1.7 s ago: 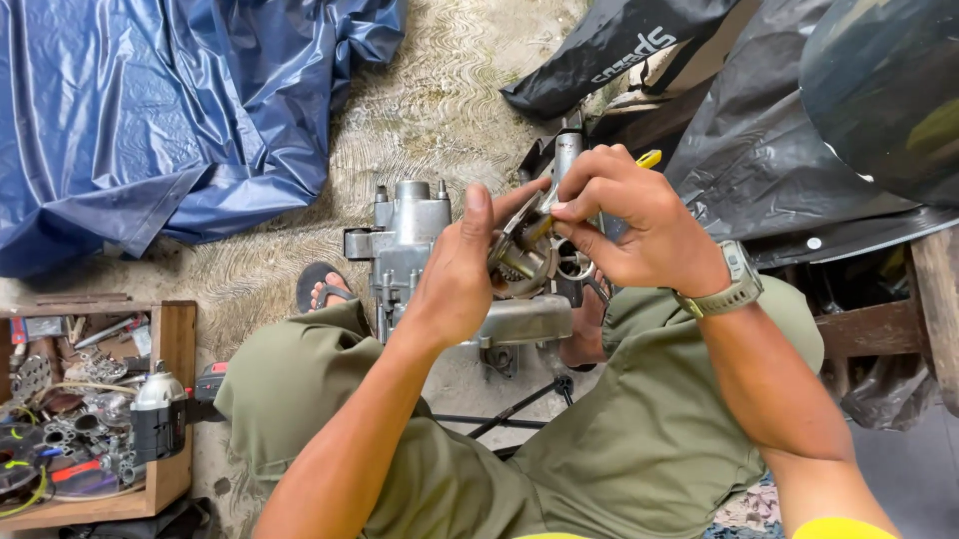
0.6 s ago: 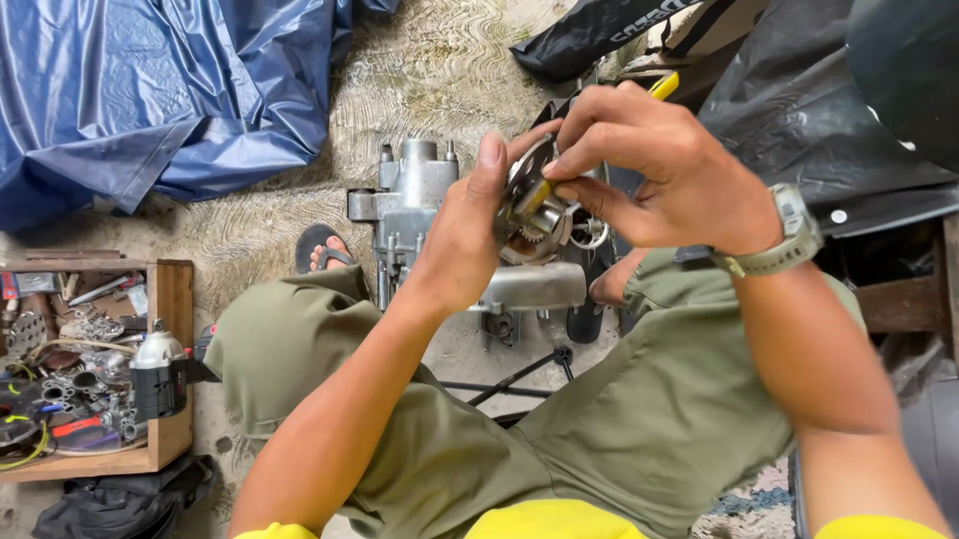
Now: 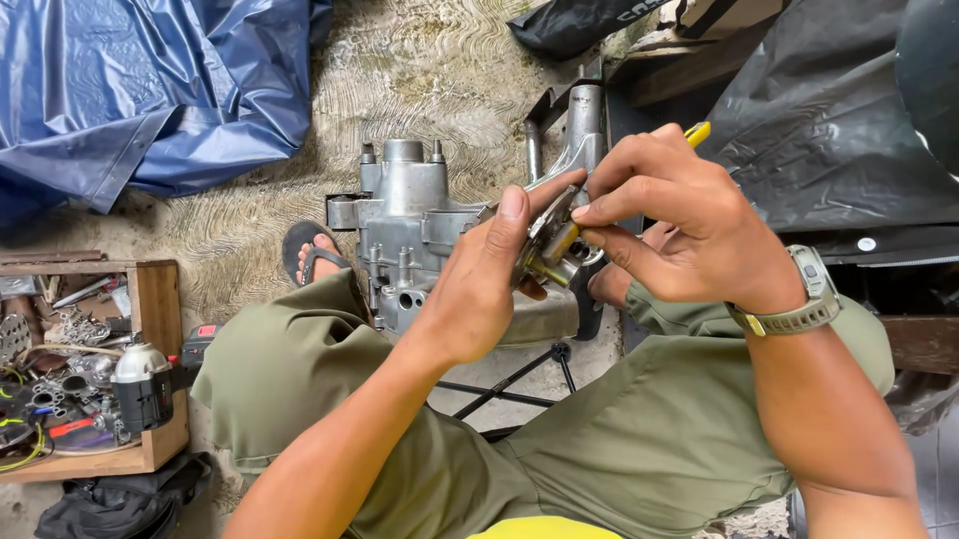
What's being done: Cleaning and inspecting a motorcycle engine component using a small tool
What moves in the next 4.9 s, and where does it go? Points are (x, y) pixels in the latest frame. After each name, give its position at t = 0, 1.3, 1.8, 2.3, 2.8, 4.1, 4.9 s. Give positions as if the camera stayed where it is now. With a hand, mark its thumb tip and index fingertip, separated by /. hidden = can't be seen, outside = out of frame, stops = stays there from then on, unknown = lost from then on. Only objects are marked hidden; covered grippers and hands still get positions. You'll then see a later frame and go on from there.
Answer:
perforated metal clutch plate with hub: (545, 240) (542, 246) (560, 273) (552, 270) (536, 266) (540, 264) (548, 265)
small yellow-handled brush: (626, 192) (625, 201) (632, 242) (637, 230) (640, 218) (618, 193) (613, 211)
left hand: (516, 191)/(584, 174) (508, 212)/(585, 172) (542, 230)/(609, 202) (522, 223)/(597, 197) (495, 213)/(580, 194) (512, 225)/(567, 202) (541, 238)/(577, 204)
right hand: (585, 224)/(585, 216) (576, 241)/(582, 239) (587, 273)/(591, 268) (589, 264)/(591, 259) (583, 254)/(591, 249) (607, 221)/(569, 236) (619, 221)/(576, 241)

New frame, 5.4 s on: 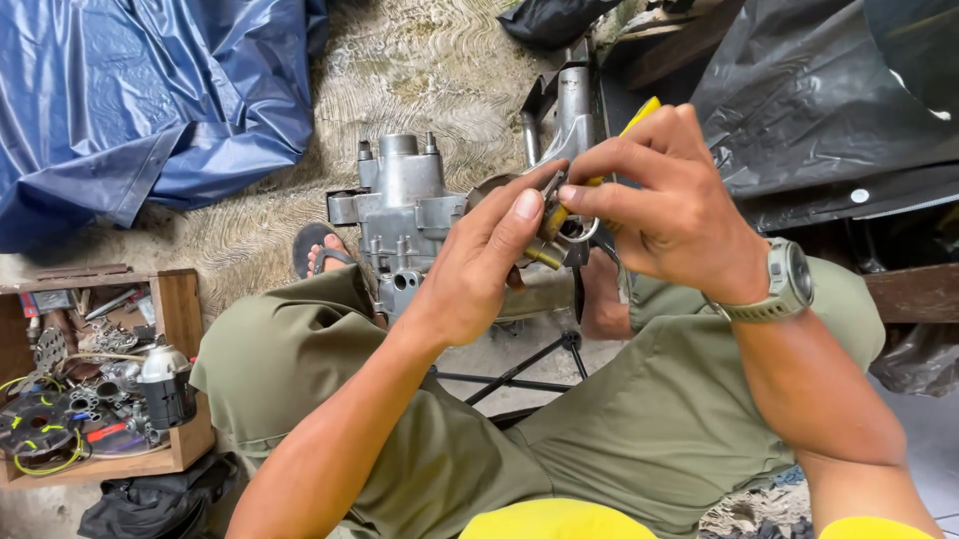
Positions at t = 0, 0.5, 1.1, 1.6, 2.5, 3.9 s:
perforated metal clutch plate with hub: (542, 222) (521, 226) (501, 234) (500, 236) (494, 242) (465, 209)
small yellow-handled brush: (596, 175) (574, 172) (548, 172) (557, 172) (565, 164) (597, 184)
left hand: (530, 202)/(558, 165) (509, 197)/(546, 174) (485, 197)/(527, 180) (483, 195)/(532, 180) (464, 187)/(537, 180) (404, 179)/(451, 135)
right hand: (595, 188)/(564, 207) (585, 192)/(547, 202) (564, 199)/(519, 210) (561, 207)/(528, 213) (552, 199)/(530, 200) (565, 205)/(566, 188)

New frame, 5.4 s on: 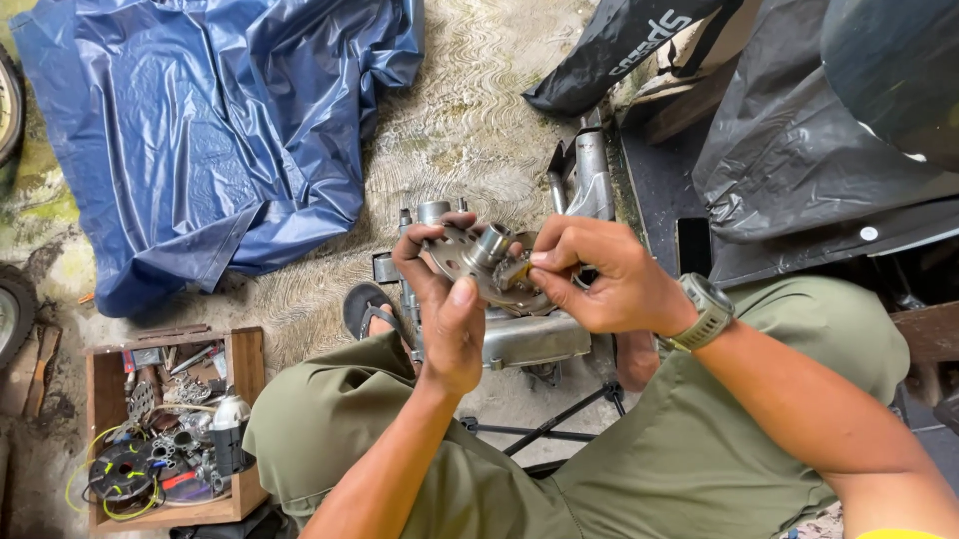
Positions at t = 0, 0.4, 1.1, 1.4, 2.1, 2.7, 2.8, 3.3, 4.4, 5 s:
small yellow-handled brush: (547, 262) (548, 264) (558, 253) (568, 250) (555, 272) (564, 259) (564, 261) (555, 275) (556, 264) (597, 225)
left hand: (463, 285)/(432, 230) (473, 292)/(434, 234) (464, 279)/(434, 229) (430, 274)/(416, 229) (508, 302)/(456, 245) (426, 284)/(417, 227) (421, 282)/(415, 226) (462, 289)/(437, 234) (402, 258)/(445, 210) (399, 249)/(479, 193)
right hand: (529, 271)/(553, 277) (527, 272)/(553, 279) (543, 259)/(562, 265) (543, 255)/(554, 256) (536, 271)/(553, 277) (547, 257)/(560, 265) (547, 257)/(560, 266) (532, 274)/(545, 281) (520, 278)/(528, 282) (552, 251)/(566, 252)

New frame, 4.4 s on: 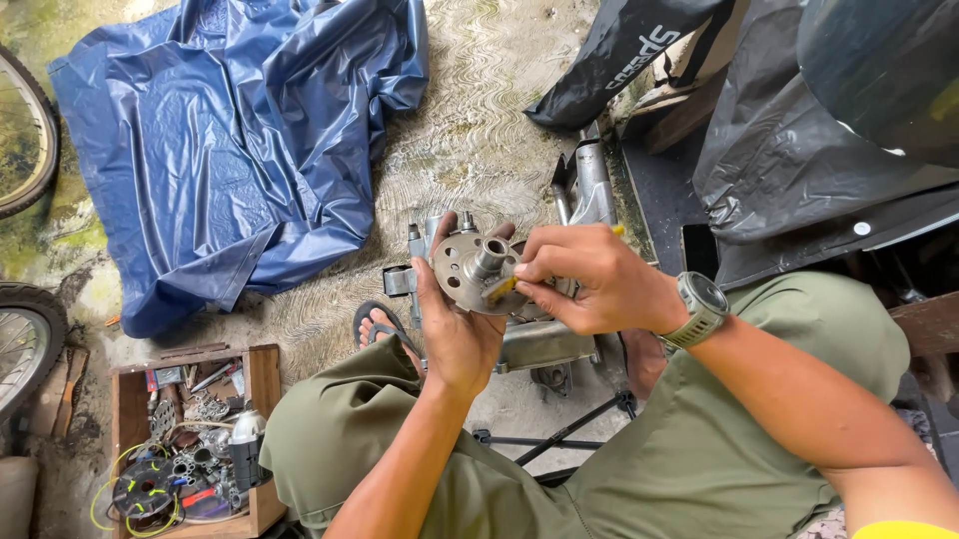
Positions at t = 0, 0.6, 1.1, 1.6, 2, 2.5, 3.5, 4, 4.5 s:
perforated metal clutch plate with hub: (477, 273) (484, 276) (488, 275) (491, 278) (492, 281) (487, 273) (495, 285) (501, 284) (505, 284)
small yellow-handled brush: (554, 265) (591, 226) (584, 242) (597, 228) (597, 243) (612, 227) (562, 242) stops
left hand: (409, 265)/(449, 219) (406, 255)/(481, 201) (430, 253)/(494, 210) (434, 250)/(499, 211) (441, 252)/(505, 215) (430, 247)/(506, 211) (456, 280)/(513, 231) (469, 278)/(515, 231) (472, 275)/(515, 236)
right hand: (520, 279)/(528, 283) (550, 252)/(564, 253) (539, 276)/(546, 284) (550, 265)/(553, 273) (546, 278)/(555, 288) (571, 244)/(575, 244) (540, 265)/(554, 268) (537, 267)/(556, 266) (532, 273)/(554, 278)

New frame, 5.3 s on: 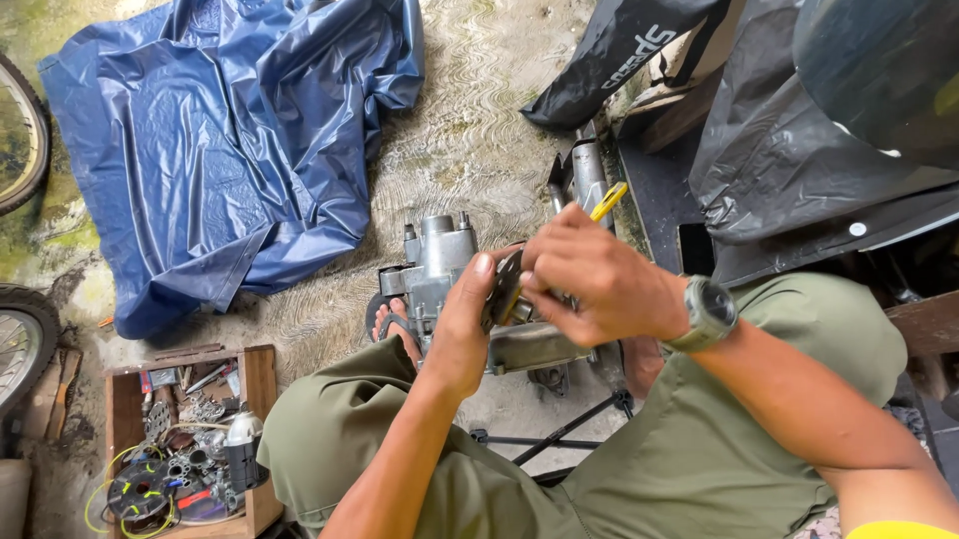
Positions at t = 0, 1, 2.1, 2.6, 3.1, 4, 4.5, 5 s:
perforated metal clutch plate with hub: (502, 289) (502, 297) (506, 290) (512, 290) (487, 264) (503, 270) (474, 258) (458, 269)
small yellow-handled brush: (563, 250) (561, 256) (602, 226) (597, 226) (594, 210) (575, 237) (555, 268) (554, 263)
left hand: (482, 263)/(521, 245) (489, 255)/(532, 246) (446, 245)/(517, 250) (457, 250)/(525, 240) (512, 280)/(479, 215) (434, 233)/(508, 218) (414, 237)/(469, 216) (402, 244)/(429, 234)
right hand: (526, 283)/(543, 289) (525, 292)/(545, 302) (560, 245)/(569, 250) (547, 252)/(561, 257) (577, 211)/(578, 203) (546, 230)/(547, 231) (524, 272)/(524, 271) (516, 274)/(527, 284)

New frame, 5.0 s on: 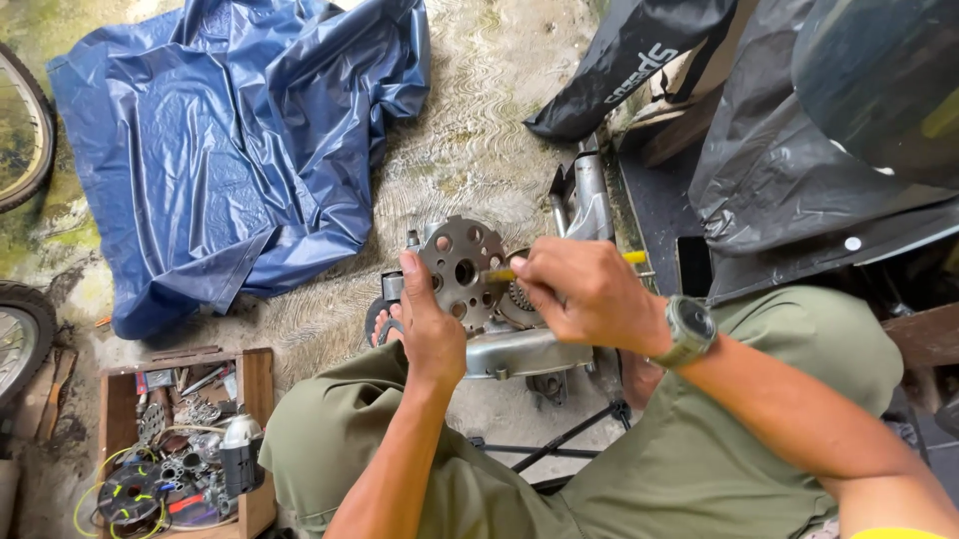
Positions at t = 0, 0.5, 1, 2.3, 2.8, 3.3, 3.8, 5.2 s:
perforated metal clutch plate with hub: (465, 271) (465, 268) (478, 269) (472, 264) (467, 264) (471, 266) (472, 265) (484, 266)
small yellow-handled brush: (560, 266) (558, 270) (552, 269) (578, 255) (577, 253) (567, 264) (560, 277) (567, 268)
left hand: (411, 244)/(436, 235) (409, 245)/(420, 236) (414, 251)/(468, 224) (411, 255)/(455, 226) (403, 275)/(435, 250) (425, 275)/(430, 244) (412, 257)/(449, 224) (421, 256)/(468, 237)

